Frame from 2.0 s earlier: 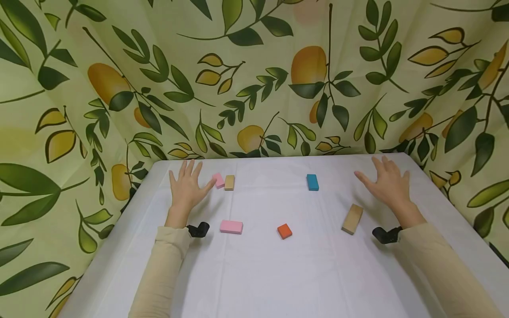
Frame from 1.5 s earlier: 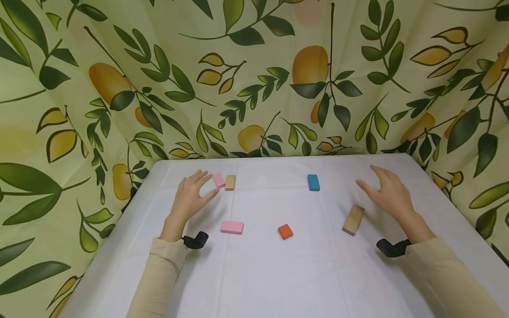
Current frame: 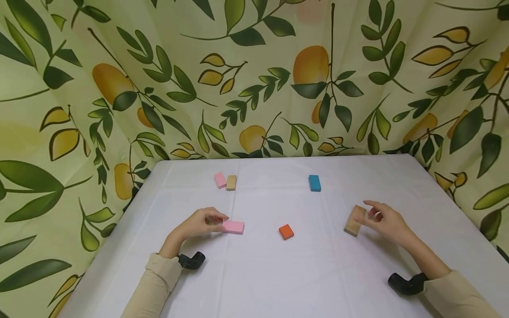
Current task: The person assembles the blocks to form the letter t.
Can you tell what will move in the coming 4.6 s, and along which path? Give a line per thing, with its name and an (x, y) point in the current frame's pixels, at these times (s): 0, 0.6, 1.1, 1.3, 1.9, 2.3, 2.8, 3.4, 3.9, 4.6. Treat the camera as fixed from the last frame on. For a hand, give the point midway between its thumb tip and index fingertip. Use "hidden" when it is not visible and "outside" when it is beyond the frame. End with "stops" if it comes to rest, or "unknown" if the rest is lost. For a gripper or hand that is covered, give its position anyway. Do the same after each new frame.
long natural wooden block: (355, 220) (355, 220) (355, 219) (354, 219) (353, 217) (348, 216) (341, 214) (332, 211) (323, 207) (316, 206)
right hand: (365, 212) (367, 222) (365, 225) (365, 225) (362, 221) (356, 219) (348, 217) (339, 214) (330, 209) (323, 207)

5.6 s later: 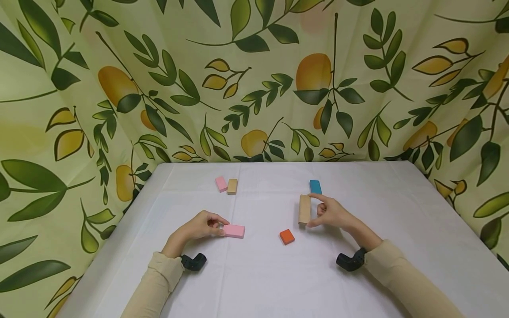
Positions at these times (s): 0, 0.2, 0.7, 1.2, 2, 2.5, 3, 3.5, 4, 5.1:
long natural wooden block: (305, 210) (302, 211) (296, 212) (290, 210) (284, 210) stops
left hand: (228, 233) (227, 233) (227, 232) (227, 232) (227, 232) (227, 232) (227, 232) (227, 233) (229, 233) (232, 224)
right hand: (311, 211) (308, 211) (301, 212) (296, 212) (290, 211) stops

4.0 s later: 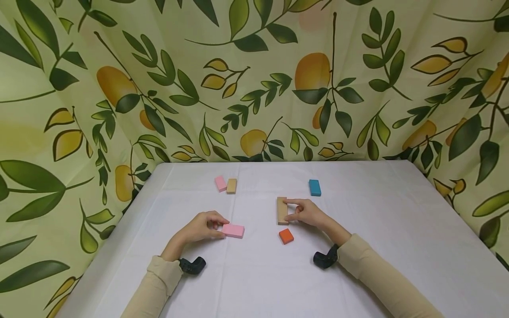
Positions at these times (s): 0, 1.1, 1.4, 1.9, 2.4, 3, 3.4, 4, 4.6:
pink rectangular block: (233, 231) (236, 221) (240, 218) (247, 211) (253, 203) (259, 199) (264, 198) (268, 195) (273, 192)
left hand: (228, 232) (232, 223) (235, 221) (242, 213) (248, 207) (254, 202) (260, 201) (264, 198) (269, 194)

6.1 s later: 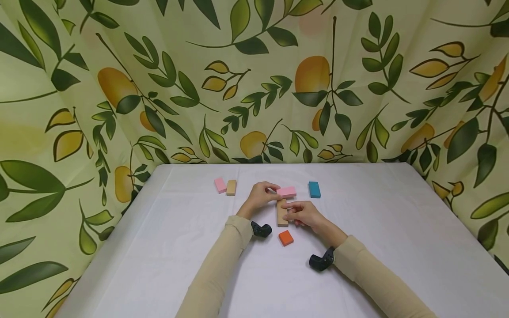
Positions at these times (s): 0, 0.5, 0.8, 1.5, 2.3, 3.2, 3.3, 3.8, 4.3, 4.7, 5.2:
left hand: (283, 194) (286, 194) (286, 195) (287, 195) (287, 194) (277, 188) (276, 186) (269, 183) (262, 182) (254, 183) (243, 182)

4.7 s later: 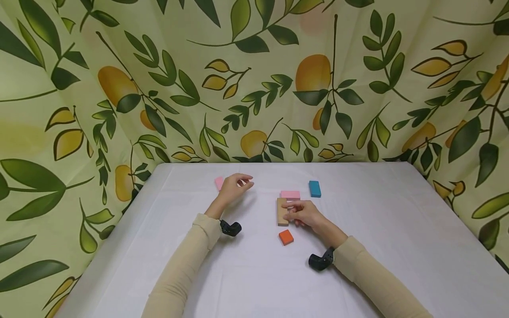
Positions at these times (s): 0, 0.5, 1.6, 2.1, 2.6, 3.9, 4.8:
left hand: (255, 182) (243, 182) (220, 181) (218, 181) (216, 182) (214, 191) (213, 191)

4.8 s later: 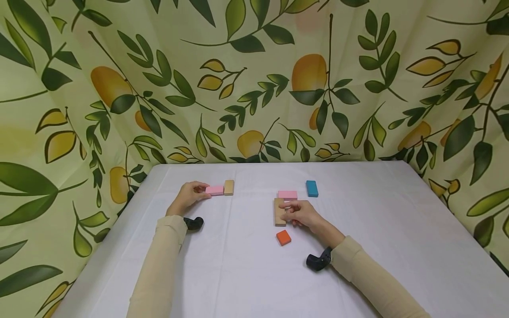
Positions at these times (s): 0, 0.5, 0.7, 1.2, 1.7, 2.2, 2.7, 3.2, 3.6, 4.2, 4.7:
pink rectangular block: (215, 190) (216, 187) (217, 187) (221, 186) (226, 186) (230, 186) (237, 187) (242, 188) (245, 188) (248, 188) (253, 189)
left hand: (210, 192) (212, 188) (213, 188) (216, 187) (221, 188) (225, 187) (233, 188) (238, 190) (241, 190) (245, 190) (250, 191)

